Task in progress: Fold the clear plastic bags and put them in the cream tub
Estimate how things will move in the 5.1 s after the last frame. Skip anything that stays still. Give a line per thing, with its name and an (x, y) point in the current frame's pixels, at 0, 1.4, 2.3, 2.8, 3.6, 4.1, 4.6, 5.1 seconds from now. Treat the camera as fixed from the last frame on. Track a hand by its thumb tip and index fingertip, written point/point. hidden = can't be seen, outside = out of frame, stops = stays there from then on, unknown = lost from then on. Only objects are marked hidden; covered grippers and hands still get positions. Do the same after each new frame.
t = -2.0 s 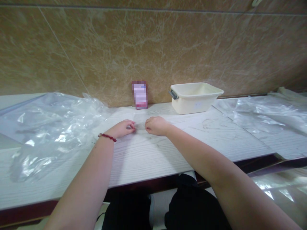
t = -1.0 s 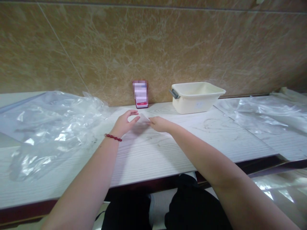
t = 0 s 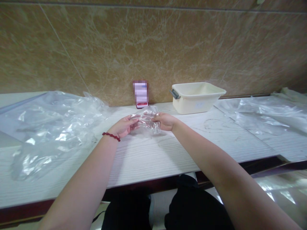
clear plastic bag: (147, 120) (142, 113) (140, 113) (138, 112) (139, 115) (138, 116) stops
left hand: (138, 121)/(140, 116) (131, 111)/(137, 112) (133, 112)/(130, 112) (130, 109)/(129, 109) (134, 111)/(133, 110) (133, 109)/(127, 105) (135, 112)/(131, 104) (133, 112)/(133, 104)
right hand: (151, 121)/(144, 115) (153, 116)/(147, 113) (154, 121)/(143, 116) (149, 122)/(142, 119) (145, 125)/(140, 120) (143, 130)/(137, 118) (144, 129)/(138, 117) (144, 130)/(139, 115)

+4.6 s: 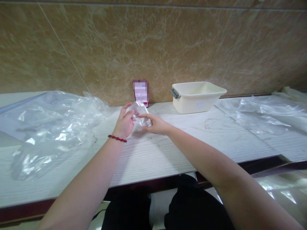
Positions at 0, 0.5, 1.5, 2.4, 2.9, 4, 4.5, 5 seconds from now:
clear plastic bag: (140, 116) (140, 117) (147, 125) (151, 120) (145, 116) (148, 120) stops
left hand: (135, 111)/(131, 103) (133, 111)/(132, 103) (146, 126)/(148, 111) (149, 125)/(147, 111) (148, 126)/(140, 107) (145, 121)/(140, 105) (144, 119)/(140, 108) (144, 117)/(147, 114)
right hand: (144, 129)/(138, 116) (144, 129)/(139, 115) (149, 113)/(145, 110) (157, 107)/(157, 105) (153, 113)/(152, 116) (151, 114)/(152, 117) (152, 111)/(151, 113) (152, 111)/(152, 112)

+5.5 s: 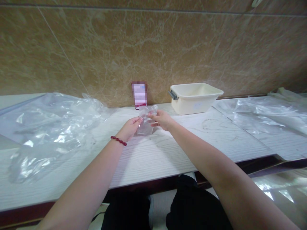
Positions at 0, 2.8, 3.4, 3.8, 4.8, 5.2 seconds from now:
left hand: (144, 119)/(147, 120) (145, 120)/(148, 120) (147, 121)/(149, 121) (147, 122)/(150, 121) (146, 125)/(146, 124) (126, 116)/(128, 115)

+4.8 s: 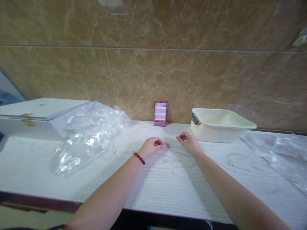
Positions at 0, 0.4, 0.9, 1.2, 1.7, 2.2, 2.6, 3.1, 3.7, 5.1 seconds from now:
clear plastic bag: hidden hidden hidden hidden (104, 128) (96, 125) (117, 133) (143, 149) (134, 162) (154, 143)
left hand: (164, 146)/(164, 145) (146, 133)/(148, 132) (120, 123)/(122, 118) (114, 121)/(114, 112) (103, 107)/(102, 109) (103, 97)/(98, 98) (129, 111)/(126, 113) (149, 132)/(150, 135) (146, 141)/(148, 141) (139, 130)/(138, 130)
right hand: (177, 137)/(179, 138) (177, 137)/(179, 138) (175, 138)/(177, 139) (175, 138)/(177, 140) (175, 138)/(177, 140) (174, 138)/(176, 140) (173, 139)/(175, 140) (153, 139)/(152, 122) (150, 143)/(147, 130) (169, 122)/(171, 121)

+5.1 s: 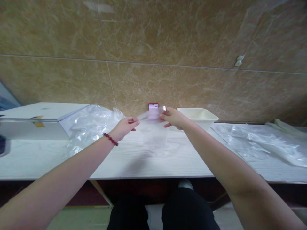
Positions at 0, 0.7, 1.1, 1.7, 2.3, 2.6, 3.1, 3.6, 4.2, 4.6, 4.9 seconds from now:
clear plastic bag: (151, 130) (152, 126) (155, 126) (157, 126) (154, 142) (154, 144) (154, 142) (154, 146) (155, 148) (155, 149) (153, 149)
left hand: (141, 122)/(139, 123) (143, 126)/(141, 123) (147, 121)/(145, 120) (148, 117)/(147, 117) (146, 154)/(148, 153) (154, 160)/(156, 153) (171, 173)/(166, 158) (171, 175)/(168, 159) (156, 135)/(155, 130) (154, 139)/(155, 134) (143, 133)/(142, 129)
right hand: (160, 116)/(161, 115) (161, 112)/(161, 112) (163, 112)/(165, 111) (166, 117)/(168, 117) (169, 153)/(166, 153) (169, 159)/(167, 158) (156, 152)/(149, 149) (155, 138)/(151, 132) (157, 139)/(155, 134) (154, 142)/(155, 135) (152, 142)/(154, 135)

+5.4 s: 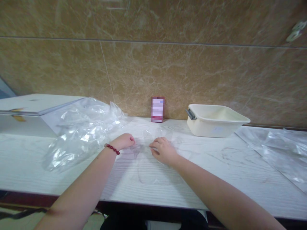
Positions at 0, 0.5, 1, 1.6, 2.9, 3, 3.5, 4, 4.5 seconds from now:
left hand: (135, 143)/(133, 146) (137, 141)/(137, 139) (142, 140)/(140, 140) (147, 141)/(143, 141) (141, 155)/(145, 147) (141, 154)/(144, 145) (139, 157)/(141, 151) (140, 152)/(144, 144) (137, 159)/(144, 146)
right hand: (152, 150)/(149, 147) (146, 160)/(142, 152) (145, 160)/(141, 152) (150, 148)/(149, 139) (154, 151)/(150, 152) (154, 151)/(149, 152) (153, 151)/(149, 152) (155, 151)/(148, 151) (157, 150)/(152, 153)

